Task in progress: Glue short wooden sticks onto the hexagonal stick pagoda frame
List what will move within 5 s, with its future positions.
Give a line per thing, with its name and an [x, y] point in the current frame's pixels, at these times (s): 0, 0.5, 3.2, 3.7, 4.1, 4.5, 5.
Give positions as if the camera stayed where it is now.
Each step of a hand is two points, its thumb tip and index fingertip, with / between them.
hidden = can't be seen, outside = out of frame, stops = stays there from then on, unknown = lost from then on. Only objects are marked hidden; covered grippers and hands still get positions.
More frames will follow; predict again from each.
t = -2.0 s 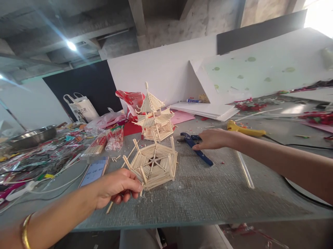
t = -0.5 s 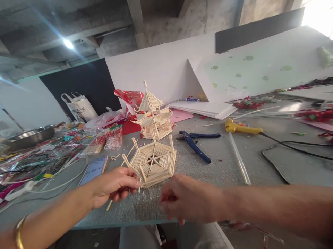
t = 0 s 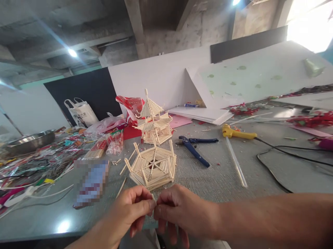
blue-handled cutting pliers: [194, 147] [194, 147] hidden hidden hidden [233, 201] [232, 199]
short wooden stick: [155, 201] [155, 203] [195, 180] [192, 178] stops
left hand: [158, 199]/[153, 206] [157, 201]/[153, 207] [196, 183]/[195, 187] [192, 182]/[191, 184] [192, 181]/[192, 184] [191, 180]/[188, 182] [190, 179]/[188, 182]

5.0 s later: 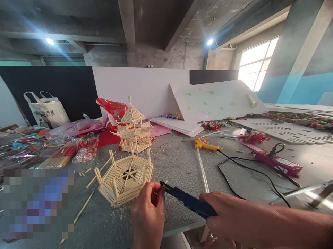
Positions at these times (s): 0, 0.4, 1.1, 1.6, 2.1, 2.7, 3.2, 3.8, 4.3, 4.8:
blue-handled cutting pliers: [194, 203] [191, 190] [179, 161] [174, 162] [173, 162] [171, 159] [173, 158] [173, 157] [169, 149] [163, 135]
left hand: [162, 187]/[160, 190] [160, 185]/[159, 177] [164, 216]/[165, 208] [160, 216]/[159, 206] [161, 216]/[159, 207] [160, 214]/[159, 208] [160, 217]/[158, 212] [161, 217]/[158, 212] [162, 221]/[159, 215] [116, 150]/[114, 125]
right hand: [214, 228]/[216, 227] [194, 202]/[210, 211] [172, 169]/[186, 170] [171, 170]/[180, 174] [166, 167]/[180, 172] [170, 167]/[175, 167] [172, 165]/[177, 165] [173, 162]/[178, 162] unknown

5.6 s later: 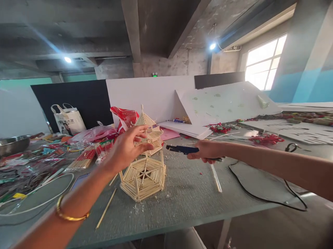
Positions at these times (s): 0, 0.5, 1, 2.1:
blue-handled cutting pliers: [188, 151] [180, 151] [175, 149] [172, 153]
left hand: [155, 145]/[151, 127] [131, 224]/[133, 206] [171, 224]/[171, 212] [130, 194]/[132, 194]
right hand: [186, 157]/[200, 161] [176, 156]/[188, 153] [178, 154]/[180, 151] [161, 206]/[162, 212]

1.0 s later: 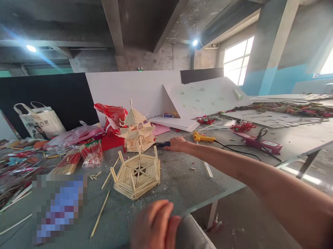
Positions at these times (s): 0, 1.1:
left hand: [172, 217]/[171, 205] [127, 195]/[129, 194]
right hand: [171, 148]/[173, 145] [161, 202]/[161, 207]

